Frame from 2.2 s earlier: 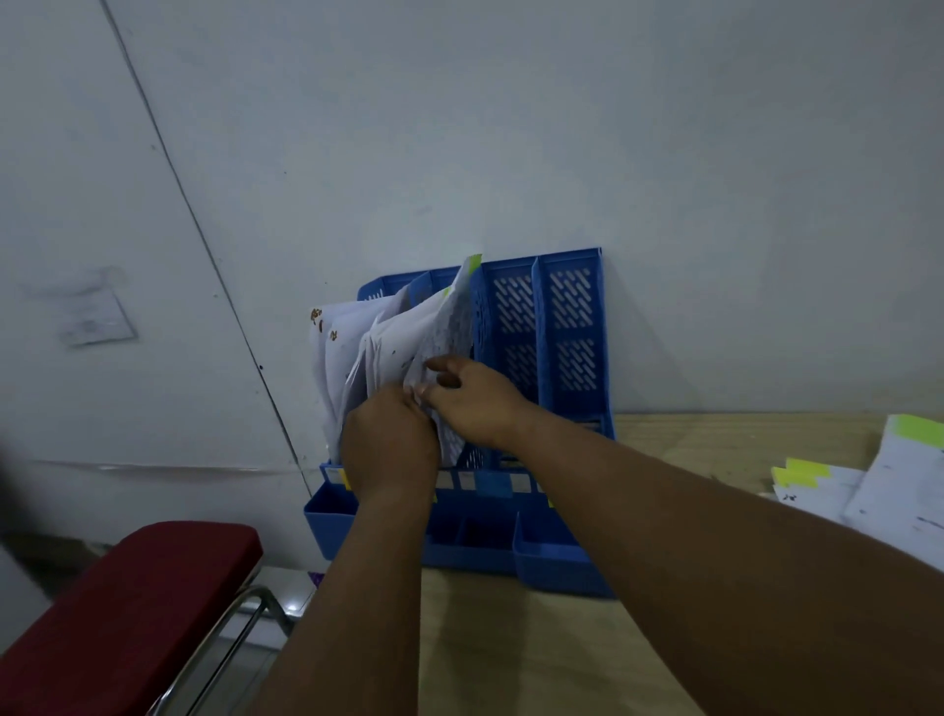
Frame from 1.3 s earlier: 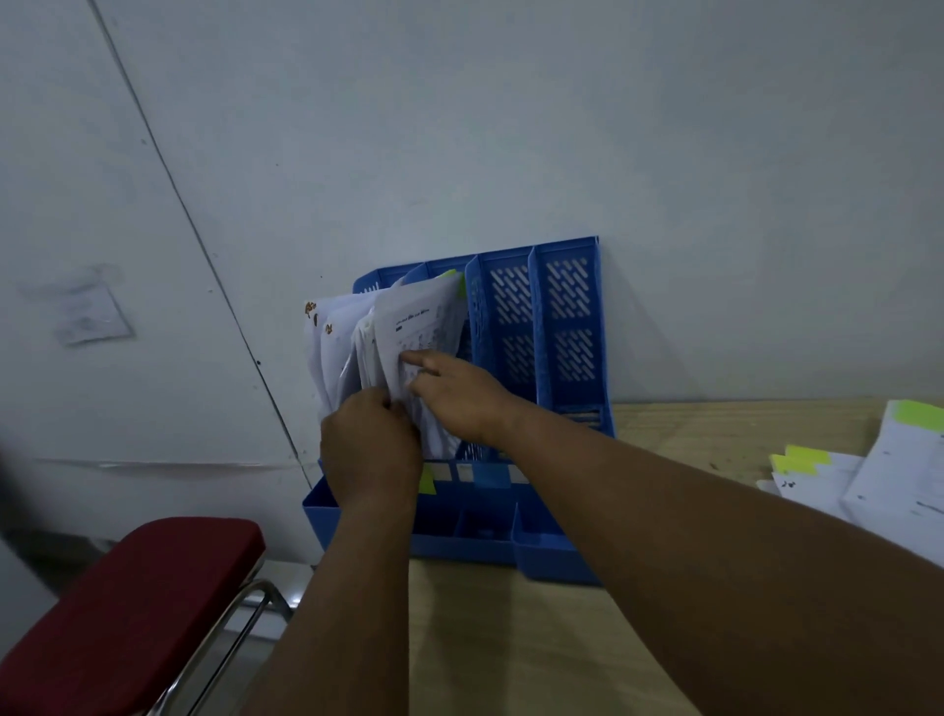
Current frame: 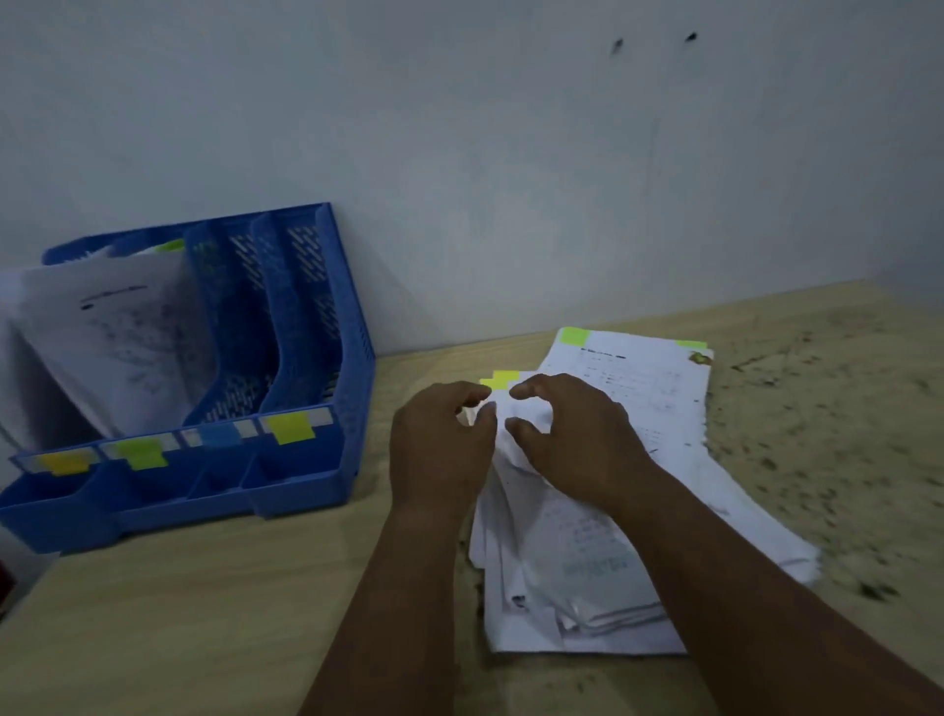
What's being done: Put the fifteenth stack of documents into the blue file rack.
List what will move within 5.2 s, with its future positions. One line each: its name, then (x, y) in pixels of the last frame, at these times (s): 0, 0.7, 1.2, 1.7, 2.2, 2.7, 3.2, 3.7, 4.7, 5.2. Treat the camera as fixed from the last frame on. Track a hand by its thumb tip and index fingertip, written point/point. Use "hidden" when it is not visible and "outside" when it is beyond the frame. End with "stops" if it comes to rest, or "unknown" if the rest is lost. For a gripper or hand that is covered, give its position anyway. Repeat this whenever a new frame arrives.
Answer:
worksheet with green tab and rust stain: (634, 399) (622, 399) (629, 396) (513, 404) (469, 352) (464, 343) (315, 295) (90, 243) (161, 280) (134, 280)
left hand: (488, 405)/(488, 389) (520, 449)/(507, 417) (518, 442)/(519, 435) (473, 395)/(486, 407) (462, 416)/(460, 398) (421, 417)/(426, 401) (324, 392)/(320, 381) (71, 321)/(59, 314) (150, 391)/(152, 406) (130, 370)/(138, 372)
right hand: (507, 418)/(512, 393) (540, 470)/(565, 405) (561, 438)/(581, 453) (487, 456)/(491, 462) (528, 411)/(538, 388) (536, 403)/(529, 360) (396, 344)/(379, 297) (206, 347)/(207, 274) (132, 346)/(125, 304) (91, 333)/(121, 319)

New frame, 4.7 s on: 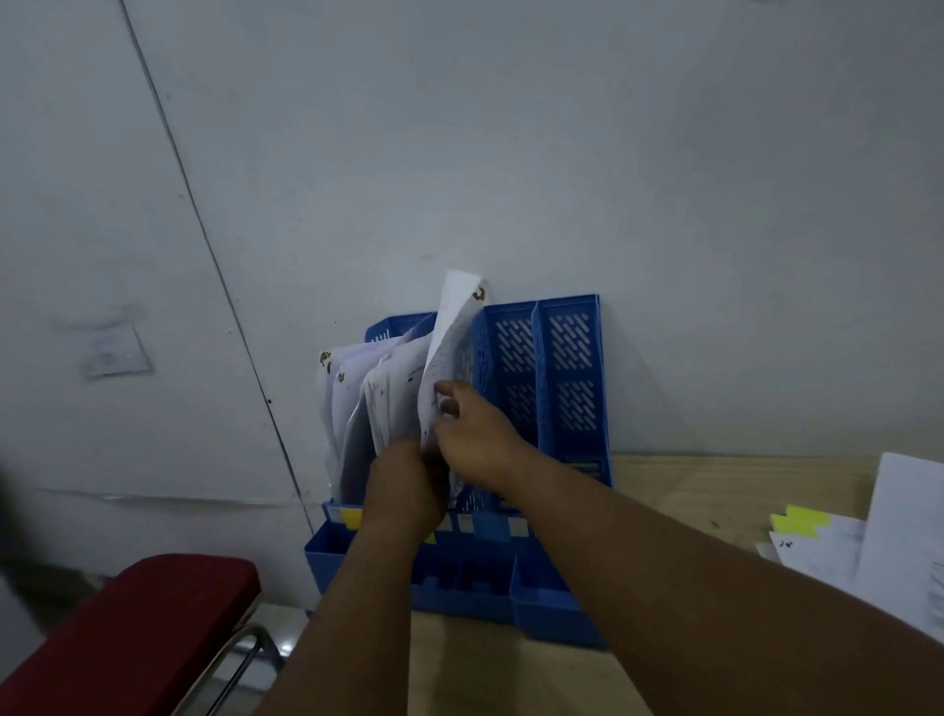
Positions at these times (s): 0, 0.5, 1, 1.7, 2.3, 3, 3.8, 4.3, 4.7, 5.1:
worksheet with green tab and rust stain: (453, 362) (437, 363) (447, 362) (431, 379) (427, 379) (426, 358) (415, 387) (423, 389) (478, 419) (478, 419)
left hand: (433, 465)/(438, 483) (435, 448)/(444, 453) (411, 446)/(420, 457) (382, 441)/(394, 458) (382, 421)/(392, 444) (387, 412)/(397, 436) (384, 433)/(371, 439) (448, 448)/(424, 457) (698, 502)/(671, 488) (865, 599)/(860, 562)
right hand: (435, 424)/(431, 383) (413, 410)/(427, 397) (408, 408)/(423, 405) (399, 426)/(403, 411) (417, 427)/(426, 409) (428, 380)/(421, 396) (403, 404)/(401, 447) (446, 432)/(462, 471) (749, 508)/(744, 492) (908, 660)/(911, 603)

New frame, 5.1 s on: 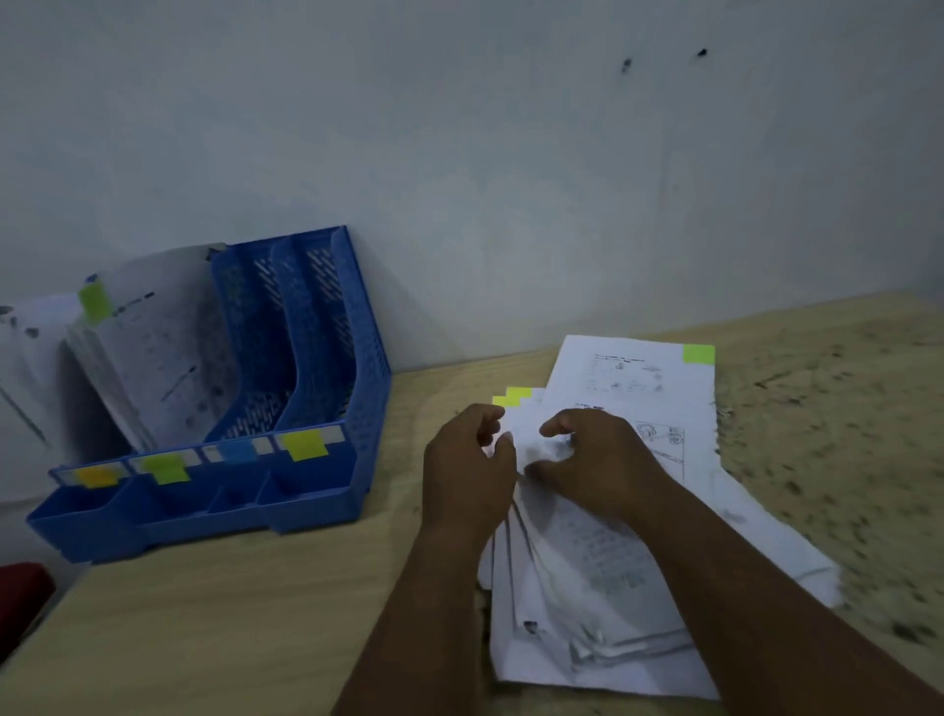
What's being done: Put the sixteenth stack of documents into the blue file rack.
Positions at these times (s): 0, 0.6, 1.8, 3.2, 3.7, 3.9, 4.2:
map worksheet with green tab: (642, 413) (633, 413) (583, 386) (432, 405) (299, 275) (241, 286) (199, 228)
left hand: (506, 436)/(505, 412) (529, 467)/(521, 442) (492, 413)/(491, 411) (372, 382)/(349, 315) (216, 317)/(205, 289) (148, 313)/(141, 276) (76, 319)/(77, 288)
right hand: (522, 467)/(539, 433) (547, 485)/(547, 459) (548, 436)/(554, 441) (446, 390)/(470, 374) (276, 326)/(315, 307) (189, 321)/(234, 303) (179, 346)/(212, 344)

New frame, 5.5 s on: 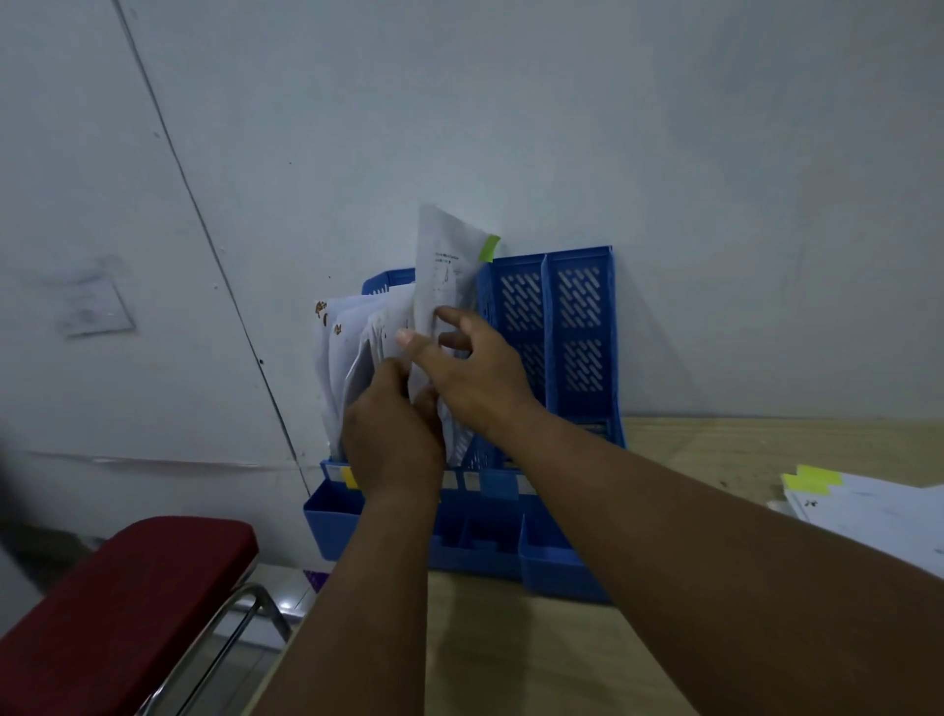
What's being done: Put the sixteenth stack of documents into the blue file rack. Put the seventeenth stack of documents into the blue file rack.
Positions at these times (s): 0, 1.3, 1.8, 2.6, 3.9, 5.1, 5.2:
map worksheet with green tab: (445, 303) (435, 331) (429, 329) (430, 328) (439, 369) stops
stained sheet with blue tab: (885, 524) (885, 524) (885, 524) (885, 524) (885, 524) outside outside
left hand: (420, 380)/(421, 381) (389, 390)/(402, 409) (399, 356)/(386, 364) (393, 358)/(378, 353) (856, 522)/(821, 496) (891, 611)/(884, 556) (884, 609)/(889, 556)
right hand: (402, 331)/(434, 305) (422, 401)/(422, 374) (428, 395)/(431, 366) (414, 331)/(414, 373) (895, 511)/(878, 485) (919, 641)/(922, 585) (931, 660)/(921, 589)

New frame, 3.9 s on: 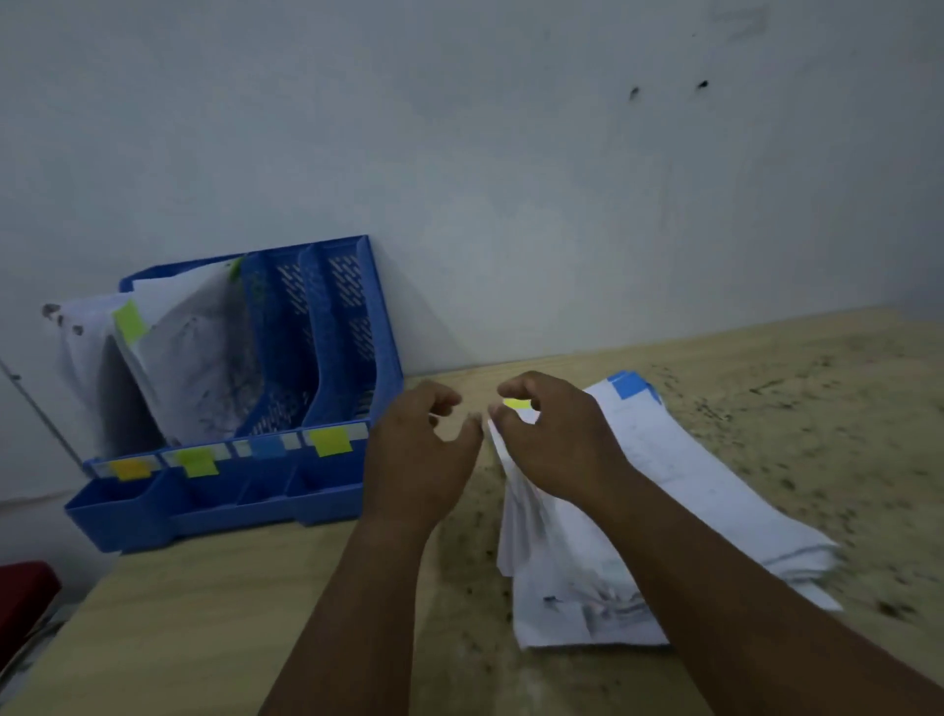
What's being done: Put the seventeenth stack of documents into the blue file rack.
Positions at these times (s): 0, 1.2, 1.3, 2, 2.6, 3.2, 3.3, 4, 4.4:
stained sheet with blue tab: (664, 480) (662, 484) (662, 485) (657, 480) (644, 465) (563, 423) (557, 414) (334, 303) (186, 260)
left hand: (477, 415)/(462, 403) (529, 469)/(527, 437) (526, 469)/(527, 436) (524, 453)/(516, 430) (515, 417)/(523, 444) (499, 424)/(511, 425) (498, 415)/(504, 413) (284, 320)/(276, 300) (136, 284)/(128, 268)
right hand: (493, 403)/(497, 390) (534, 481)/(548, 450) (532, 489)/(545, 452) (541, 473)/(559, 495) (547, 439)/(549, 455) (524, 456)/(530, 441) (514, 458)/(520, 435) (360, 385)/(390, 332) (225, 359)/(246, 317)

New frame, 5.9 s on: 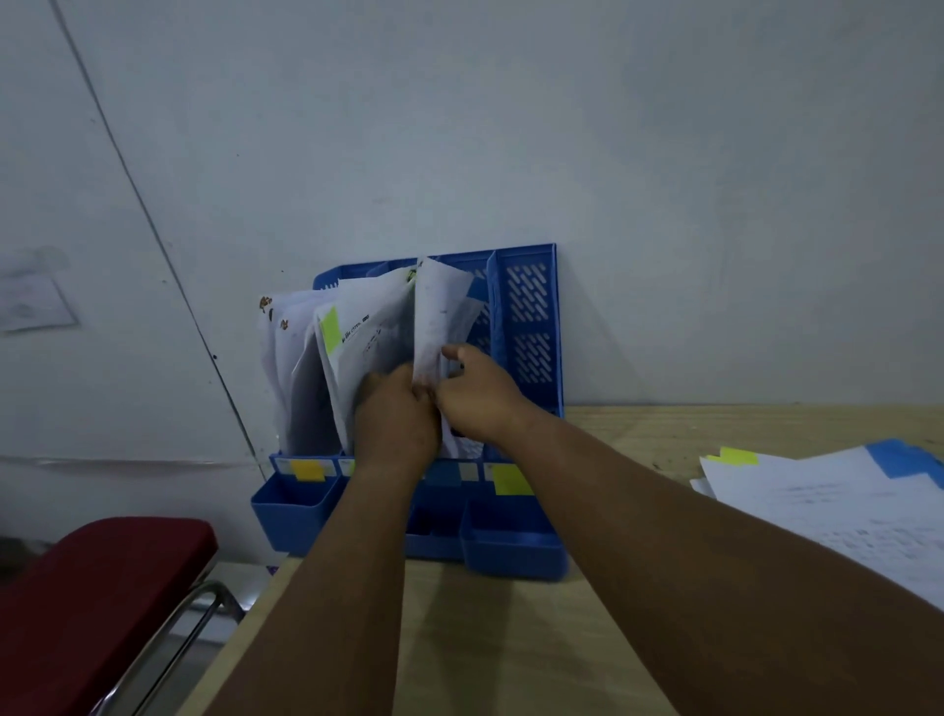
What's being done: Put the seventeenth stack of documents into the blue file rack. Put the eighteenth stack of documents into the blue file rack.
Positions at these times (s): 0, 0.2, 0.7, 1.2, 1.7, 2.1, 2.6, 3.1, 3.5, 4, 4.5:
stained sheet with blue tab: (443, 340) (431, 349) (428, 362) (449, 377) stops
handwritten sheet with blue tab: (848, 524) (848, 524) (848, 524) (848, 524) (848, 524) (848, 524) (853, 560) (834, 553) (761, 477) (703, 443) (648, 380)
left hand: (416, 382)/(430, 399) (421, 406)/(420, 418) (402, 395)/(405, 434) (447, 382)/(403, 371) (785, 512)/(768, 492) (781, 561)/(741, 527) (799, 572)/(777, 528) (822, 588)/(798, 565) (782, 524)/(795, 521) (729, 481)/(736, 472) (684, 444)/(692, 416)
right hand: (434, 390)/(443, 347) (439, 396)/(440, 354) (438, 400)/(445, 359) (472, 403)/(472, 365) (839, 539)/(832, 495) (847, 633)/(866, 560) (825, 654)/(858, 593) (841, 638)/(858, 664) (841, 603)/(859, 596) (874, 544)/outside (799, 473)/(800, 426)

